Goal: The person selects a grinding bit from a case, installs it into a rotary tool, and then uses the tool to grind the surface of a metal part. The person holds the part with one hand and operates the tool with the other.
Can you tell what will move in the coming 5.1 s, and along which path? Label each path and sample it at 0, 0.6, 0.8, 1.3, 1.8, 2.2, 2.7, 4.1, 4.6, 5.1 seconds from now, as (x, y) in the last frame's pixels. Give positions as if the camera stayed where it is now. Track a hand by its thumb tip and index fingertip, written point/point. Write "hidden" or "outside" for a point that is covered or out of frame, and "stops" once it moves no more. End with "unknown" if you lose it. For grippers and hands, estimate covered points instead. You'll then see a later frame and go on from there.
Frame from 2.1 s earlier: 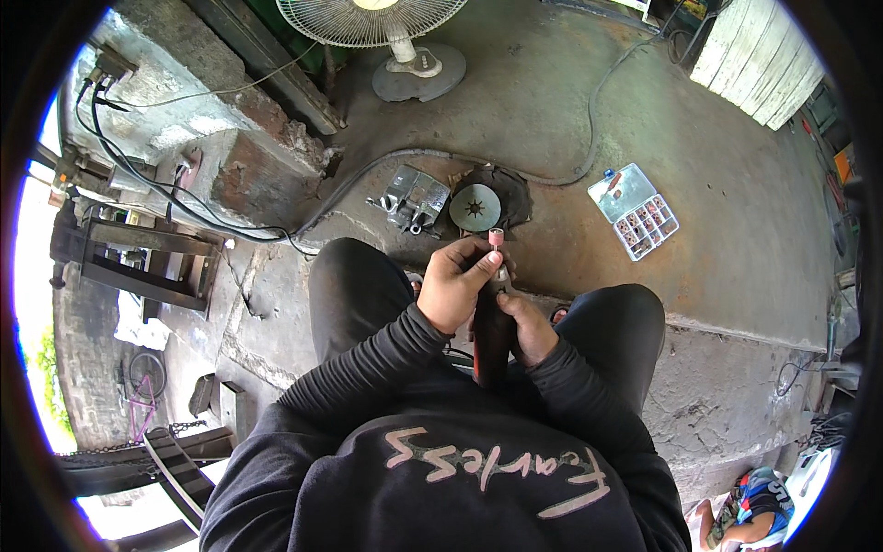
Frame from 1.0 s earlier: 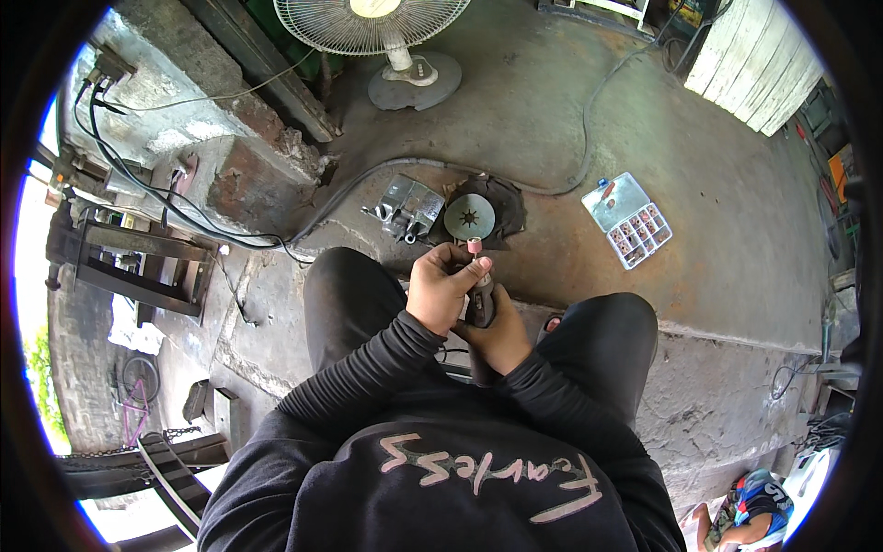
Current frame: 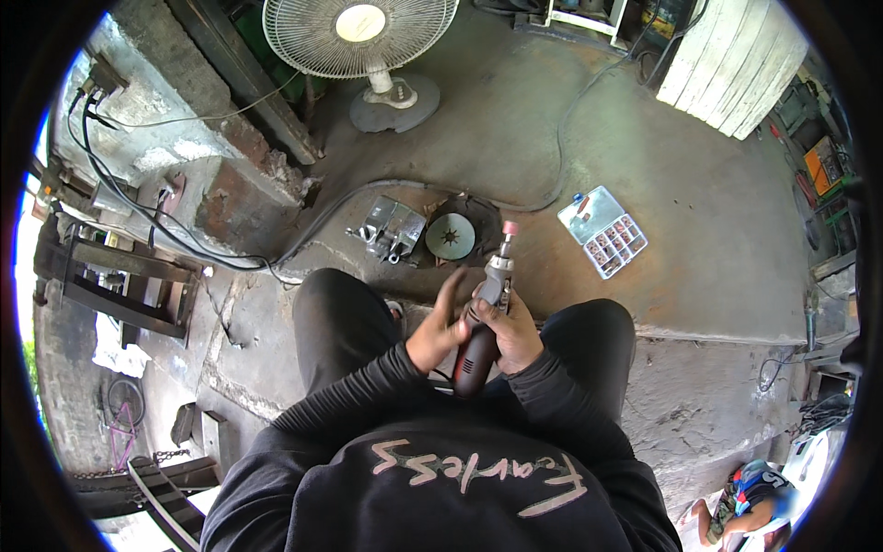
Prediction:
grey rotary tool with pink grinding bit: (484, 320) (462, 389) (432, 402) (455, 364) (471, 319) (478, 313) (485, 297) (488, 285) (491, 280) (433, 333)
cast metal engine part: (389, 229) (389, 229) (389, 229) (389, 229) (389, 229) (389, 229) (389, 229) (399, 245) (359, 206) (316, 323)
left hand: (471, 327)/(470, 264) (398, 429)/(471, 416) (385, 422)/(456, 420) (421, 405)/(473, 381) (480, 364)/(481, 319) (485, 360)/(477, 317) (411, 271)/(413, 268) (396, 224)/(389, 227) (353, 168)/(346, 182) (317, 269)/(307, 280)
right hand: (475, 301)/(473, 290) (509, 370)/(413, 315) (481, 390)/(407, 397) (523, 304)/(446, 314) (496, 293)/(490, 263) (512, 276)/(485, 268) (514, 267)/(472, 284) (478, 288)/(483, 276) (484, 297)/(490, 269) (442, 376)/(446, 311)

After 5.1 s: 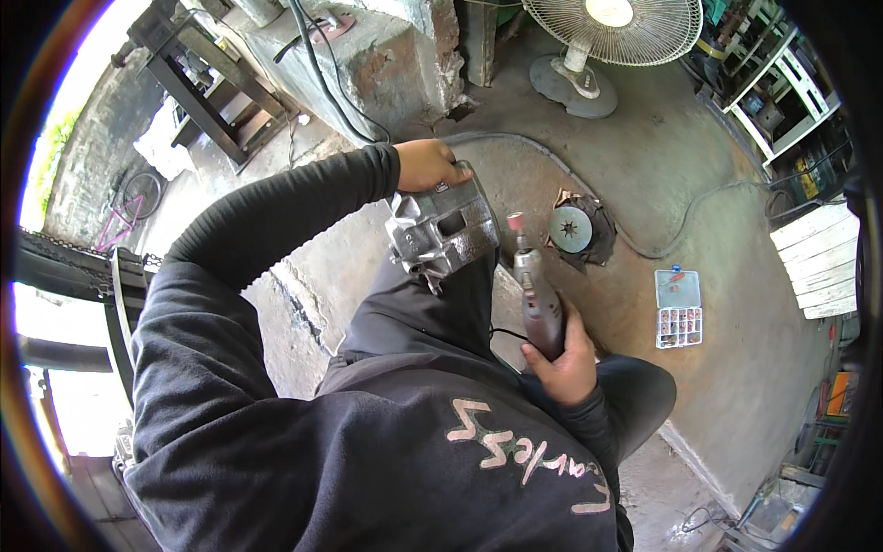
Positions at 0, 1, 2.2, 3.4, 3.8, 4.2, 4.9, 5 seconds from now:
grey rotary tool with pink grinding bit: (539, 304) (517, 289) (520, 286) (512, 297) (520, 293) (511, 300) (515, 303) (522, 297)
left hand: (477, 181)/(450, 183) (475, 167)/(467, 166) (475, 167)/(467, 166) (473, 166)/(464, 165) stops
right hand: (524, 345)/(561, 292) (506, 324)/(544, 280) (504, 323)/(542, 279) (502, 331)/(538, 286) (507, 329)/(546, 285) (502, 336)/(537, 291) (506, 341)/(544, 294) (509, 340)/(547, 293)

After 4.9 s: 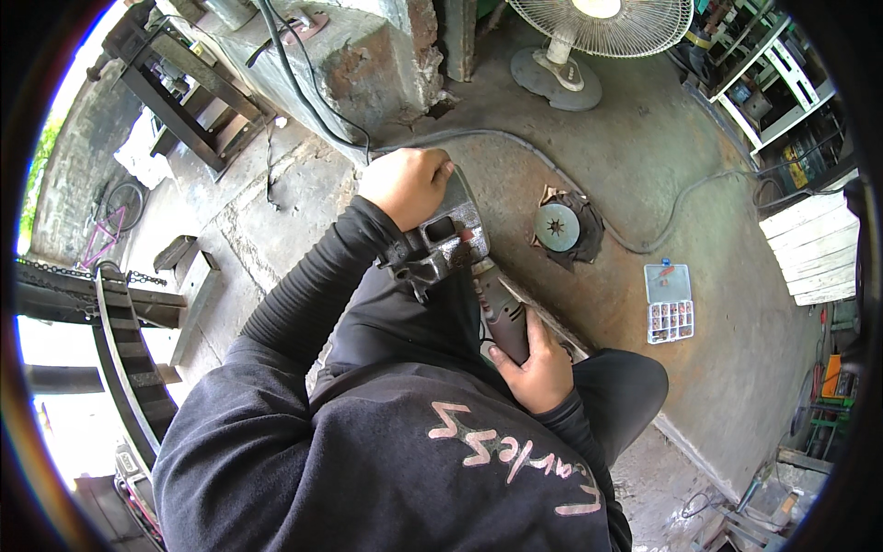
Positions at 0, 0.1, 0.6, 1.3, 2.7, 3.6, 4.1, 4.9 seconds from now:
grey rotary tool with pink grinding bit: (502, 310) (509, 304) (512, 304) (503, 302) (495, 292) (510, 297) (513, 296) (496, 306)
right hand: (495, 350)/(532, 300) (498, 349)/(535, 299) (501, 349)/(536, 298) (494, 342)/(526, 295) (484, 329)/(516, 282) (498, 335)/(529, 291) (497, 335)/(527, 291) (488, 340)/(522, 294)

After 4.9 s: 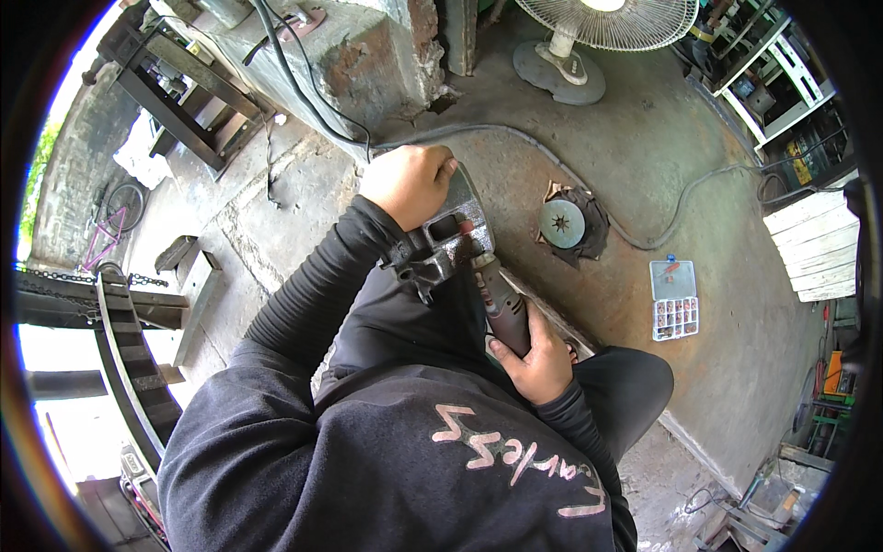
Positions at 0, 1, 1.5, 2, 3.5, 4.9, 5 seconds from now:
grey rotary tool with pink grinding bit: (502, 306) (517, 299) (557, 305) (559, 307) (559, 332) (559, 322) (551, 332)
cast metal engine part: (440, 239) (437, 239) (442, 238) (426, 240) (447, 258) (473, 263) (472, 262)
left hand: (452, 166)/(443, 164) (451, 165)/(441, 166) (446, 174)/(434, 170) (445, 195)/(450, 170) (460, 185)/(486, 169) (493, 188)/(496, 188) (492, 187)/(496, 187)
right hand: (495, 341)/(528, 294) (503, 338)/(533, 292) (541, 323)/(553, 297) (547, 321)/(556, 299) (554, 381)/(576, 321) (560, 368)/(588, 309) (558, 372)/(585, 312)

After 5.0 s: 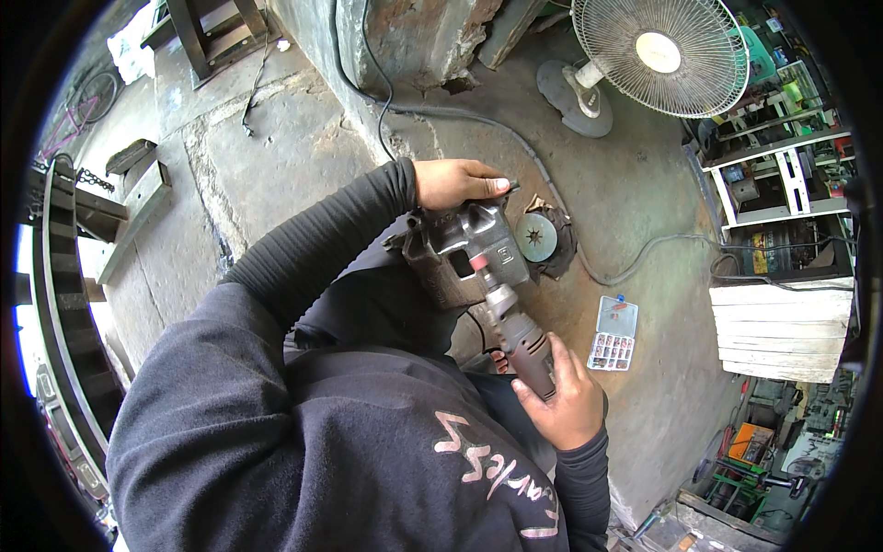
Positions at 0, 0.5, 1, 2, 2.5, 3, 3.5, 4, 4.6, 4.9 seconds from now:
grey rotary tool with pink grinding bit: (523, 341) (533, 328) (523, 329) (533, 328) (521, 329) (541, 318) (524, 326) (528, 327) (533, 324) (534, 322)

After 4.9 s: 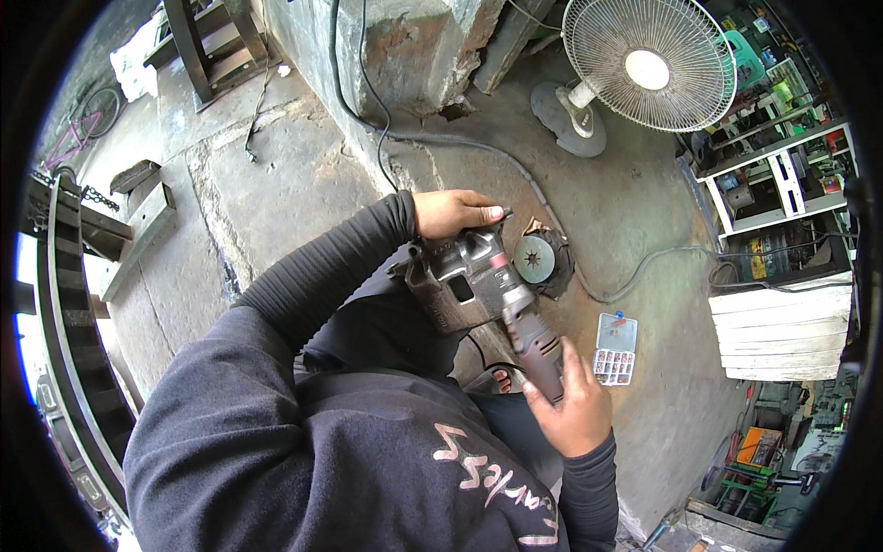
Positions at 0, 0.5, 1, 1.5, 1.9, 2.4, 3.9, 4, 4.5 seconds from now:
grey rotary tool with pink grinding bit: (533, 342) (522, 348) (524, 348) (535, 341) (531, 347) (531, 347) (510, 347) (531, 341) (511, 349)
left hand: (500, 212)/(496, 216) (500, 214)/(496, 214) (502, 214)/(498, 216) (499, 213)/(495, 214) (502, 214)/(497, 215) (502, 212)/(499, 216) (483, 209)/(482, 209) (480, 208)/(478, 207) (474, 205)/(472, 207)
right hand: (525, 388)/(565, 337) (517, 392)/(554, 342) (521, 390)/(558, 338) (525, 391)/(564, 339) (524, 396)/(562, 344) (526, 395)/(564, 342) (517, 396)/(555, 346) (522, 391)/(563, 343) (516, 401)/(551, 351)

